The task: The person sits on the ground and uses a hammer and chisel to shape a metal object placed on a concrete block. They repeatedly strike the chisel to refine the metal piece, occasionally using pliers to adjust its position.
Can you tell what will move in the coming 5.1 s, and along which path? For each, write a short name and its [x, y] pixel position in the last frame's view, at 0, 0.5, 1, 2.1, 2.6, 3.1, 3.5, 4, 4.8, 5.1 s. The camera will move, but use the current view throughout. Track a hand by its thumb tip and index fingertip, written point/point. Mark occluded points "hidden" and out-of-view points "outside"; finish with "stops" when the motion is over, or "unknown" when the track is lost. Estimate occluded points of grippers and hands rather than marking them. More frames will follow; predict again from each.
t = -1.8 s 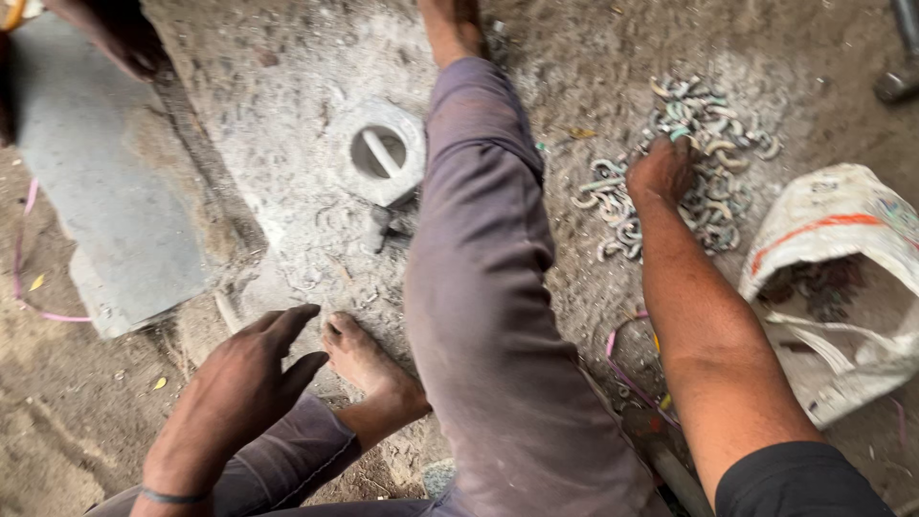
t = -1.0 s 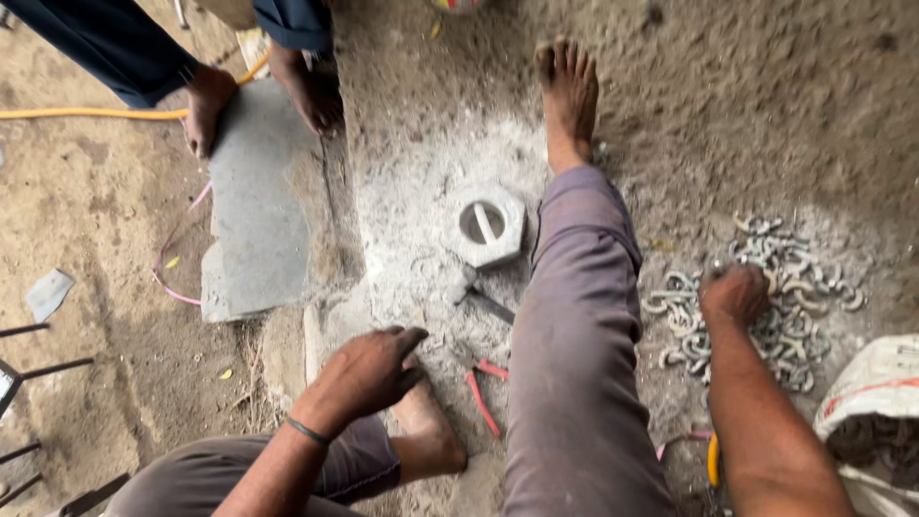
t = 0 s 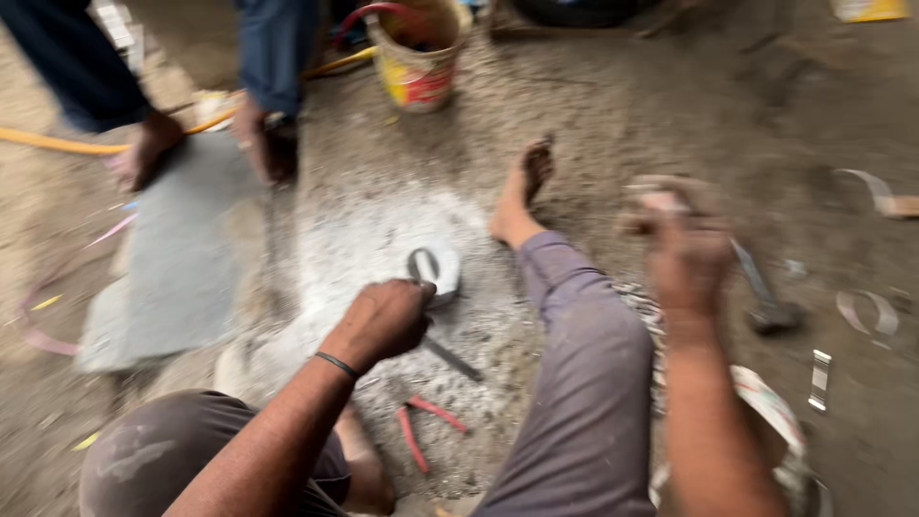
small dusty hammer: [445, 356] [445, 356] [445, 356] [429, 257] [431, 247] [445, 247] [453, 223] [454, 225] [440, 232] [432, 260]
small coated metal piece: [661, 201] [489, 251] [393, 236] [408, 260] [411, 262] [413, 262] [413, 262] [409, 259] [414, 262] [412, 266]
left hand: [428, 319]/[428, 306] [488, 265]/[496, 238] [384, 237]/[381, 233] [404, 264]/[399, 260] stops
right hand: [665, 200]/[662, 185] [506, 245]/[506, 240] [445, 303]/[456, 304] [418, 274]/[430, 288] [419, 262]/[424, 271] [424, 259]/[431, 271] [438, 254]/[440, 271] [438, 251]/[443, 265] [428, 253]/[437, 265] [427, 277]/[440, 290]

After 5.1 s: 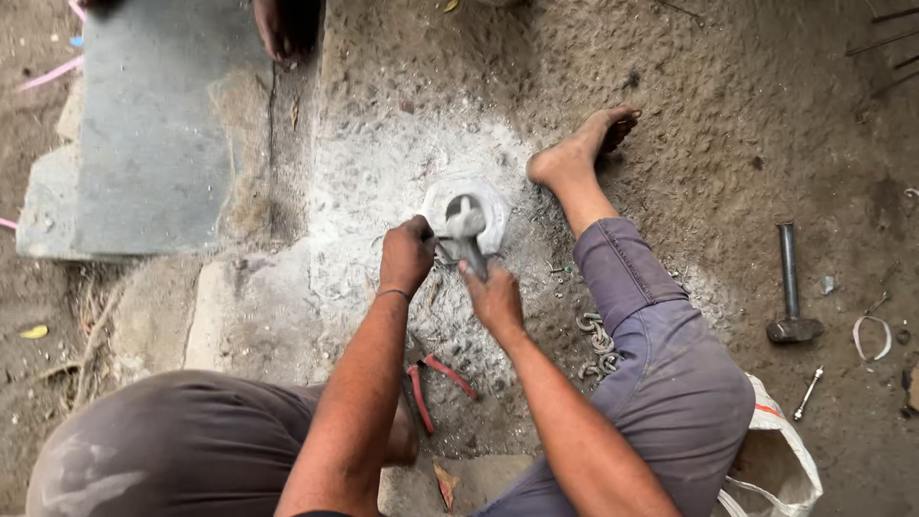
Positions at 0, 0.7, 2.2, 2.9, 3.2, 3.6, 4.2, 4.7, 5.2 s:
small dusty hammer: [468, 240] [518, 214] [492, 219] [482, 221] [470, 237] [462, 241] [474, 227] [473, 285] [468, 322]
small coated metal piece: [439, 238] [442, 234] [447, 229] [439, 233] [439, 234] [438, 237] [440, 227] [432, 228] [469, 260]
left hand: [433, 237]/[427, 234] [433, 237]/[427, 234] [441, 231]/[438, 230] [437, 237]/[431, 240] [438, 236]/[433, 238] [439, 234]/[434, 239] [434, 232]/[431, 236] [429, 238]/[425, 242] [465, 264]/[454, 268]
right hand: [461, 260]/[470, 274] [494, 244]/[491, 255] [477, 246]/[482, 263] [473, 249]/[483, 267] [465, 259]/[474, 275] [461, 257]/[470, 271] [468, 252]/[477, 271] [461, 301]/[476, 309] [476, 254]/[466, 271]

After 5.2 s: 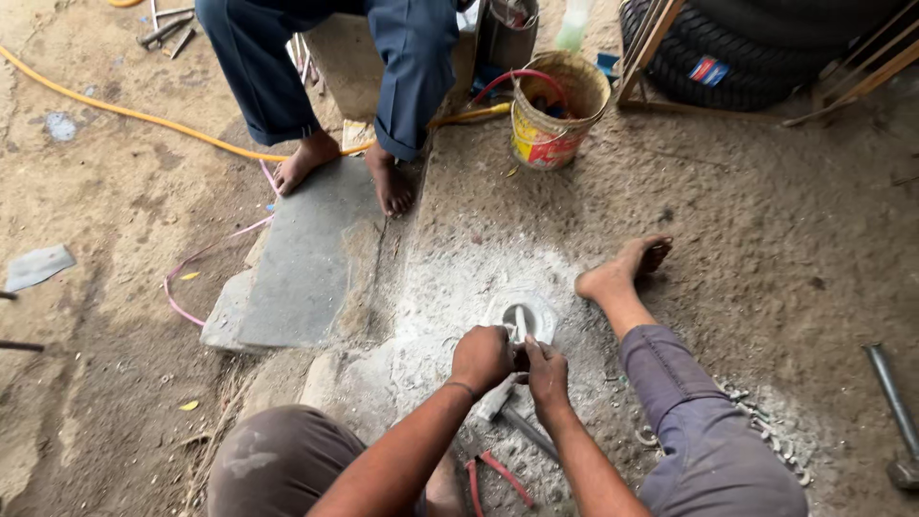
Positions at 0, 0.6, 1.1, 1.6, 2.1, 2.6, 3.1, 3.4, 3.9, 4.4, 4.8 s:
small coated metal piece: [517, 345] [541, 315] [531, 309] [521, 330] [522, 322] [522, 330] [522, 319] [525, 327] [512, 303] [496, 302] [496, 317]
left hand: [511, 345]/[502, 349] [477, 315]/[462, 297] [479, 284]/[464, 277] [479, 300]/[476, 288] [488, 308]/[476, 292] [486, 311]/[475, 297] [487, 311]/[477, 297] [488, 317]/[476, 300] [489, 307]/[490, 285] [491, 301]/[491, 299] [485, 314]/[483, 316]
right hand: [524, 341]/[516, 357] [548, 321]/[547, 313] [537, 321]/[537, 315] [528, 328]/[528, 324] [525, 328]/[525, 324] [524, 330]/[527, 323] [524, 330]/[527, 326] [530, 327]/[531, 324] [516, 311]/[519, 301] [503, 313]/[505, 304] [509, 322]/[512, 315]

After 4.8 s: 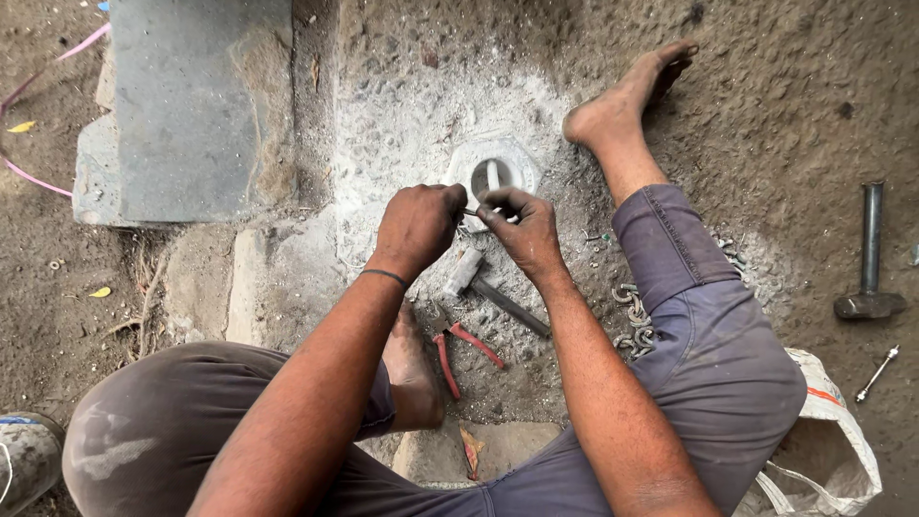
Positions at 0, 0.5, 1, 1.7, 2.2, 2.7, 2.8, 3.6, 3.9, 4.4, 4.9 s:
small dusty hammer: [492, 294] [477, 282] [504, 240] [491, 237] [491, 229] [489, 226] [488, 228] [490, 228] [510, 209] [512, 214] [505, 220]
right hand: [486, 215]/[489, 204] [479, 302]/[489, 277] [492, 245]/[496, 250] [484, 223]/[487, 237] [480, 226]/[484, 232] [478, 227]/[489, 225] [479, 234]/[491, 233] [477, 227]/[484, 232] [492, 212]/[495, 220] [492, 214]/[495, 216] [485, 222]/[494, 231]

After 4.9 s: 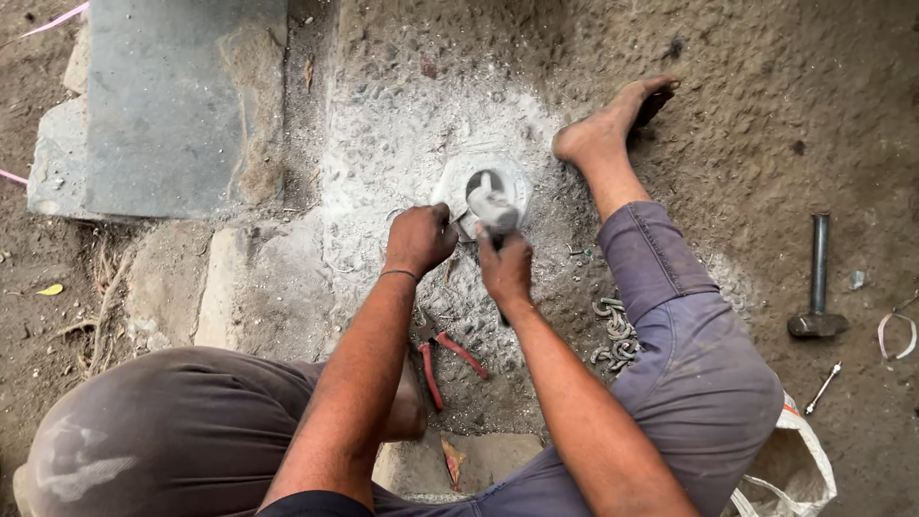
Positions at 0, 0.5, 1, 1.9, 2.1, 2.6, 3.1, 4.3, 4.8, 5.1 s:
small dusty hammer: [495, 227] [469, 264] [476, 260] [488, 252] stops
red-handled pliers: [435, 350] [435, 350] [435, 350] [435, 350] [435, 350] [435, 350] [435, 350] [435, 350] [437, 371] [476, 298]
small coated metal piece: [459, 217] [466, 202] [498, 201] [494, 208] [488, 218] [485, 218] [486, 204] [467, 146] [409, 186] [408, 188]
left hand: [451, 227]/[443, 225] [460, 213]/[448, 222] [495, 224]/[493, 221] [433, 194]/[424, 205] [434, 195]/[425, 207] [438, 197]/[430, 207] [485, 211]/[476, 199] [474, 146]/[469, 167] [415, 196]/[421, 205] [409, 188]/[424, 190]
right hand: [475, 228]/[483, 237] [457, 289]/[470, 287] [498, 211]/[497, 210] [501, 213]/[508, 212] [494, 227]/[499, 225] [491, 224]/[496, 222] [498, 210]/[499, 205] [437, 336]/[469, 349] [440, 361]/[455, 359] [476, 329]/[481, 323]

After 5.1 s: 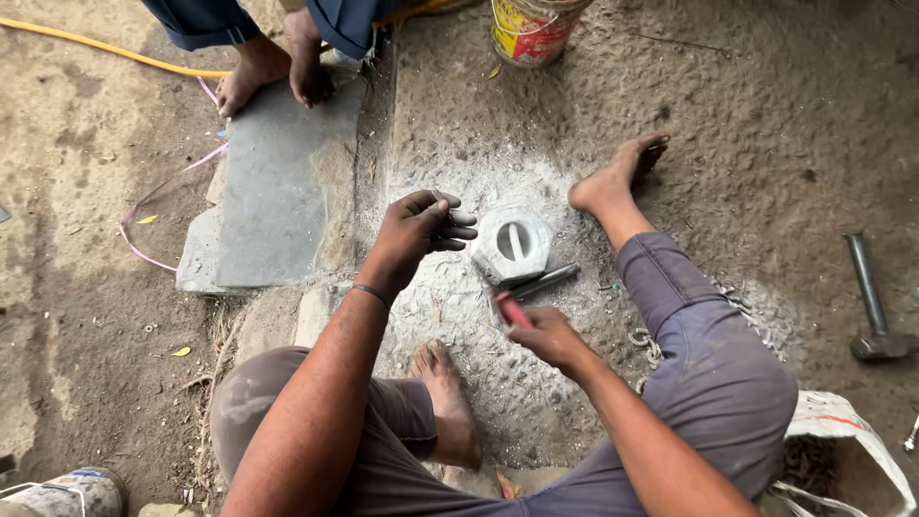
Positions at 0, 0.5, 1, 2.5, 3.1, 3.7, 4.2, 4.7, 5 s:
red-handled pliers: [507, 303] [503, 271] [492, 263] [483, 269] [506, 250] [527, 232] [501, 260] [483, 336] [523, 356]
small coated metal piece: [442, 203] [451, 190] [460, 194] [452, 187] [434, 203] [447, 210] [461, 205] [453, 249] [479, 253]
left hand: [442, 200]/[455, 204] [450, 190]/[459, 190] [459, 199]/[470, 195] [449, 183]/[462, 191] [461, 199]/[460, 193] [440, 210]/[447, 205] [454, 201]/[452, 200] [453, 255]/[461, 227] [477, 267]/[487, 214]
right hand: [510, 334]/[515, 332] [514, 316]/[488, 294] [505, 311]/[484, 297] [488, 303]/[476, 308] [510, 289]/[500, 293] [518, 264]/[521, 262] [490, 283]/[494, 291] [456, 297]/[463, 278] [484, 252]/[485, 249]

